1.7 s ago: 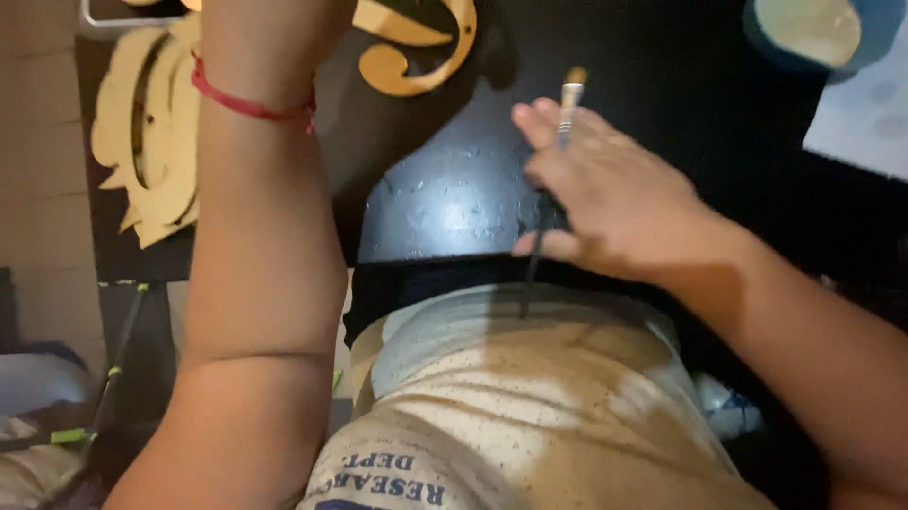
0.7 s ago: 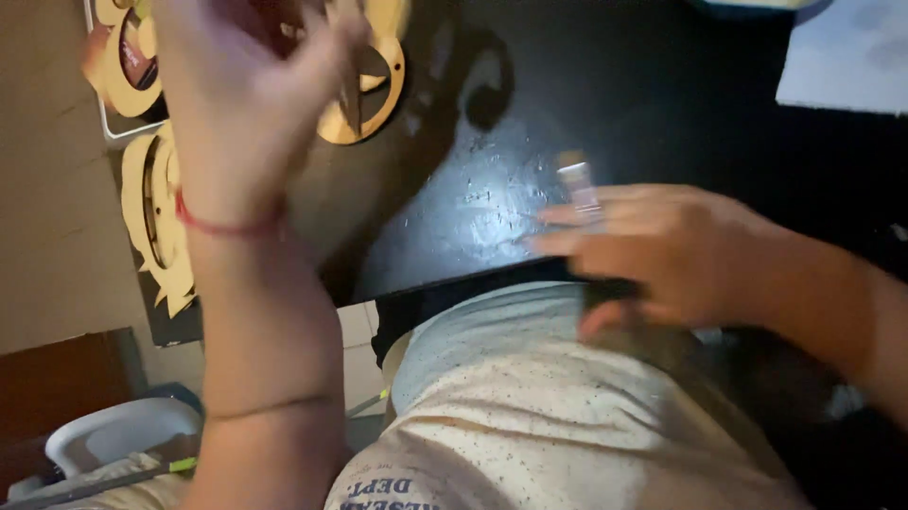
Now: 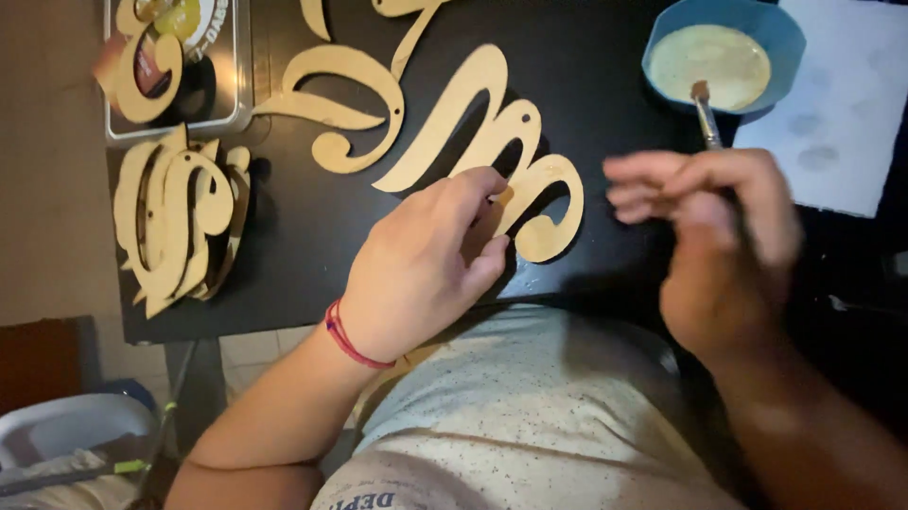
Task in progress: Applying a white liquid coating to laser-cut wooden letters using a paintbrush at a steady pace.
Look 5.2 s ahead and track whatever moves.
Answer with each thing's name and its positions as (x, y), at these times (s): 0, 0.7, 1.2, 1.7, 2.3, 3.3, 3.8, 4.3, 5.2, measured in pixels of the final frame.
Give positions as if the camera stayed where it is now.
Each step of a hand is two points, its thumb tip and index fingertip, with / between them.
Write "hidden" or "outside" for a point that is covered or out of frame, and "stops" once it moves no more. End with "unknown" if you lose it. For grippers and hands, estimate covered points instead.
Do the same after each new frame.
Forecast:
black-handled paintbrush: (733, 220) (671, 294) (596, 334) (618, 322) (570, 347) (831, 15) (738, 117) (595, 285) (590, 292)
wooden script letter M: (485, 153) (472, 204) (471, 176) (470, 172) (474, 169) (446, 180) (438, 160) stops
left hand: (494, 246)/(495, 196) (456, 203)/(443, 179) (468, 162)/(441, 134) (442, 153)/(457, 108) (444, 145)/(462, 113) (437, 181)/(425, 145) (427, 134)/(436, 99) (435, 130)/(426, 121) (441, 136)/(423, 142)
right hand: (698, 196)/(676, 183) (624, 262)/(610, 255) (566, 319)/(563, 293) (567, 259)/(544, 236) (509, 280)/(501, 276) (793, 21)/(798, 25) (741, 75)/(754, 112) (520, 246)/(524, 257) (497, 281)/(503, 285)

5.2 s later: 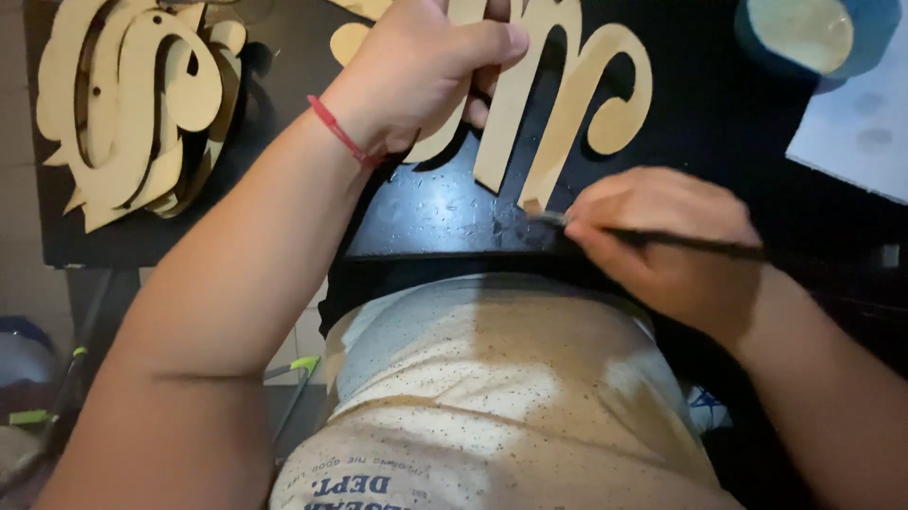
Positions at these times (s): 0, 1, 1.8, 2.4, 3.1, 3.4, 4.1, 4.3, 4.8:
black-handled paintbrush: (688, 242) (729, 241) (700, 252) (731, 174) (889, 195) outside (581, 261) (658, 236) outside
wooden script letter M: (518, 74) (519, 83) (518, 82) (520, 92) (492, 69) (474, 31) outside (490, 4) (508, 58)
folded white paper towel: (863, 120) (863, 120) (863, 120) (863, 120) outside outside (549, 184) (553, 176) (535, 187)
left hand: (522, 42)/(496, 48) (518, 45)/(491, 65) (524, 45)/(505, 37) (526, 55)/(506, 39) (501, 25)/(482, 22) outside outside outside (506, 13)/(489, 13)
right hand: (573, 223)/(575, 229) (611, 213)/(617, 221) (582, 211)/(577, 231) (630, 150)/(632, 147) outside (903, 189)/(907, 159) (530, 269)/(540, 264) (627, 276)/(602, 237) outside

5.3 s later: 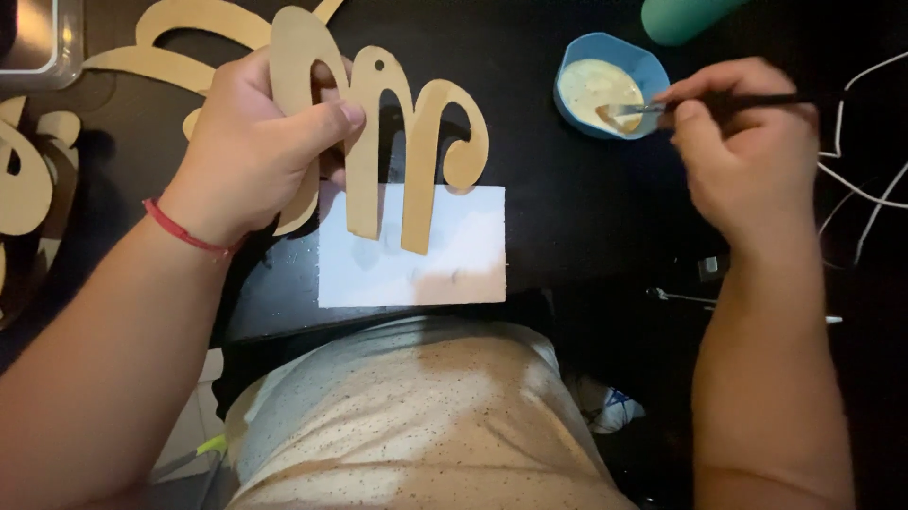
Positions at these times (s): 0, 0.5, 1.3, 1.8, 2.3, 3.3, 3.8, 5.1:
black-handled paintbrush: (712, 103) (728, 86) (616, 196) (610, 198) (624, 235) (605, 185) (620, 212) (541, 234)
left hand: (358, 109)/(334, 117) (353, 112)/(328, 111) (361, 114)/(343, 98) (359, 112)/(340, 108) (355, 109)/(331, 107) (351, 113)/(333, 107) (354, 116)/(332, 114) (358, 118)/(337, 114)
right hand: (692, 98)/(672, 97) (717, 68)/(714, 78) (561, 182)/(558, 178) (550, 182)/(548, 180) (556, 207)/(549, 210) (542, 150)/(539, 136) (556, 170)/(548, 159) (492, 197)/(482, 199)

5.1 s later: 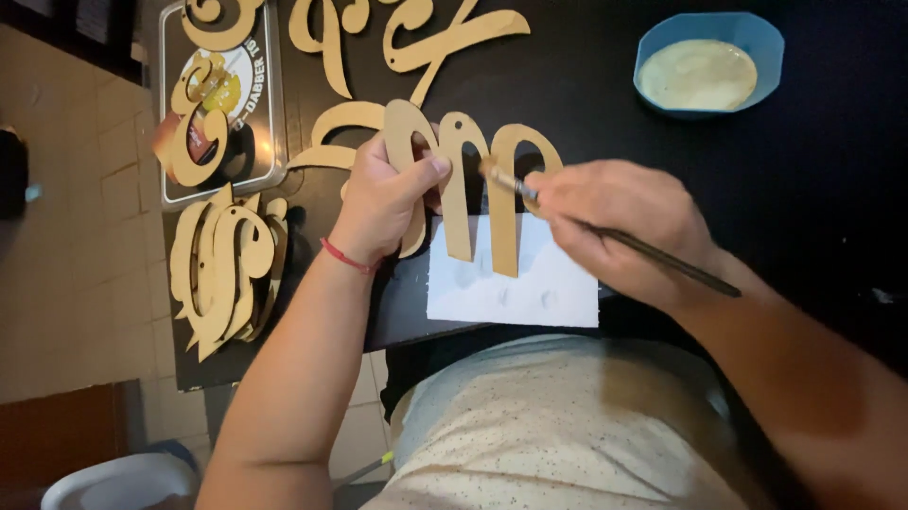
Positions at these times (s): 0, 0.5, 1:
black-handled paintbrush: (607, 231) (623, 196) (674, 190)
right hand: (552, 204)/(542, 208) (557, 177)/(543, 172) (603, 155)/(588, 148)

